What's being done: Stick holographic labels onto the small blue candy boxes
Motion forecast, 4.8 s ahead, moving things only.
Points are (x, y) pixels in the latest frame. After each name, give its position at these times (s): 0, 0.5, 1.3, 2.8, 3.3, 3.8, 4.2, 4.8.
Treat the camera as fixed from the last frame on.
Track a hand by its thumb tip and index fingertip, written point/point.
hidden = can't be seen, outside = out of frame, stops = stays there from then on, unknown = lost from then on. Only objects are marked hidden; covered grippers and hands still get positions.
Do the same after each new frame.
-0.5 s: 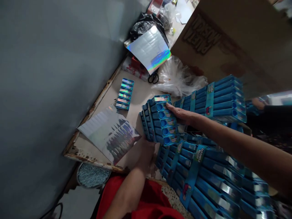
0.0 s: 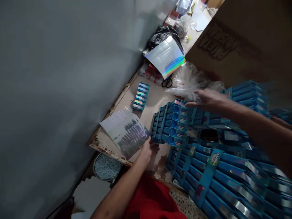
holographic label sheet: (125, 132) (127, 134) (121, 135) (117, 136) (119, 132) stops
holographic label strip: hidden hidden hidden hidden (127, 126) (173, 119) (176, 108) (179, 109)
holographic label strip: hidden hidden hidden hidden hidden (181, 137) (182, 121) (189, 121)
left hand: (155, 136)/(156, 138) (120, 116)/(117, 114) (110, 117)/(112, 120) (106, 117)/(109, 118) (118, 121)/(126, 121) (168, 116)/(166, 119) (173, 104)/(169, 107) (168, 106)/(160, 105)
right hand: (183, 107)/(191, 99) (124, 109)/(124, 109) (118, 122)/(115, 120) (117, 120)/(119, 120) (128, 129)/(133, 130) (180, 119)/(178, 122) (184, 110)/(182, 111) (190, 104)/(197, 109)

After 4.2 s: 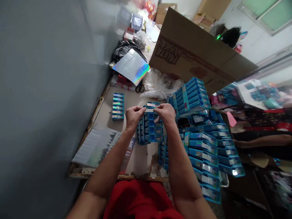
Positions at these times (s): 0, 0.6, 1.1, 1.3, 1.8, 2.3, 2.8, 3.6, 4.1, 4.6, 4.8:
holographic label sheet: (101, 149) (101, 149) (101, 149) (101, 149) (101, 149) (101, 149) (101, 149) (105, 154) (105, 153) (102, 153) (101, 152)
holographic label strip: (157, 120) (162, 118) (152, 114) (152, 116) (151, 117) (150, 116) (153, 117) stops
left hand: (146, 108)/(144, 110) (143, 110)/(136, 111) (150, 114)/(146, 120) (149, 115)/(144, 119) (148, 115)/(144, 118) (149, 115)/(144, 119) (108, 130)/(104, 126) (94, 135)/(96, 134) (93, 137)/(95, 136) stops
right hand: (156, 111)/(155, 112) (158, 105)/(165, 107) (155, 108)/(162, 106) (157, 114)/(164, 110) (158, 116)/(161, 111) (154, 115)/(162, 117) (159, 112)/(165, 108) (98, 135)/(92, 132) (99, 131)/(95, 129) (100, 130)/(98, 129) (99, 129)/(99, 128)

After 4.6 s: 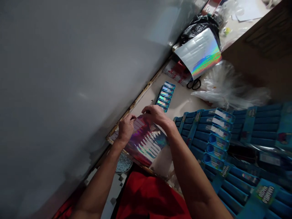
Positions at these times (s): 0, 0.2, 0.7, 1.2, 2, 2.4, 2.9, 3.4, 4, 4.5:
left hand: (134, 119)/(136, 119) (135, 118)/(137, 119) (138, 118)/(139, 117) (140, 115)/(141, 115) (139, 116)/(142, 114) (140, 117)/(142, 115) (143, 116)/(143, 112) (144, 114)/(145, 115) (144, 115)/(144, 116) (142, 112)/(142, 113)
right hand: (144, 115)/(142, 114) (144, 114)/(143, 113) (146, 115)/(147, 116) (147, 109)/(145, 105) (146, 118)/(143, 115) (147, 117)/(145, 118) (148, 118)/(146, 119) (150, 119)/(147, 121) (149, 119)/(147, 122) (150, 121)/(151, 124)

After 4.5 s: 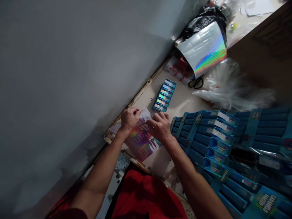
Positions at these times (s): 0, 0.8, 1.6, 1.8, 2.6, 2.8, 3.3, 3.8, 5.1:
holographic label strip: hidden (177, 154) (236, 162) (229, 156) (218, 144) (213, 142) (217, 144) stops
holographic label strip: hidden (188, 185) (247, 198) (231, 176) (214, 156) (220, 156) (241, 176) (221, 159) (212, 152)
left hand: (140, 111)/(140, 112) (172, 148)/(164, 145) (226, 152)/(205, 144) (229, 152)/(209, 149) (221, 140)/(205, 138) (214, 138)/(200, 133) (242, 175)/(222, 162) (224, 158)/(208, 155) unknown
right hand: (148, 121)/(149, 124) (190, 163)/(186, 164) (264, 176)/(246, 173) (244, 159)/(232, 159) (224, 144)/(221, 148) (222, 144)/(229, 150) (253, 156)/(255, 163) (232, 164)/(243, 159) unknown

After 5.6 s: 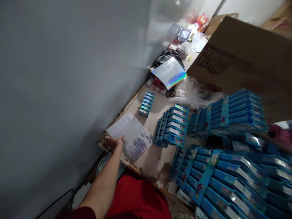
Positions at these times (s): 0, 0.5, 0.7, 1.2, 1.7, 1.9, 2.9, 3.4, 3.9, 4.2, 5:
holographic label sheet: hidden (126, 135) (116, 136) (120, 158) (123, 153) (122, 155) (136, 161) (125, 155) (133, 143) stops

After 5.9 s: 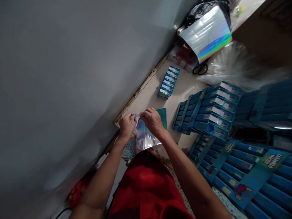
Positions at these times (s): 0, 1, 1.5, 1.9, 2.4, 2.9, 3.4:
holographic label sheet: (151, 130) (158, 119) stops
holographic label strip: (137, 117) (156, 124) (156, 124) (160, 130) (143, 126) (152, 130) (163, 132)
left hand: (134, 115)/(136, 115) (151, 122)/(149, 122) (153, 124)/(150, 124) (160, 131)/(158, 131) (143, 126)/(139, 125) (150, 130)/(147, 130) (159, 133)/(155, 132)
right hand: (142, 116)/(142, 119) (171, 120)/(168, 124) (160, 126)/(161, 116) (162, 127)/(162, 125) (165, 123)/(161, 120) (157, 127)/(157, 127) (170, 129)/(168, 130)

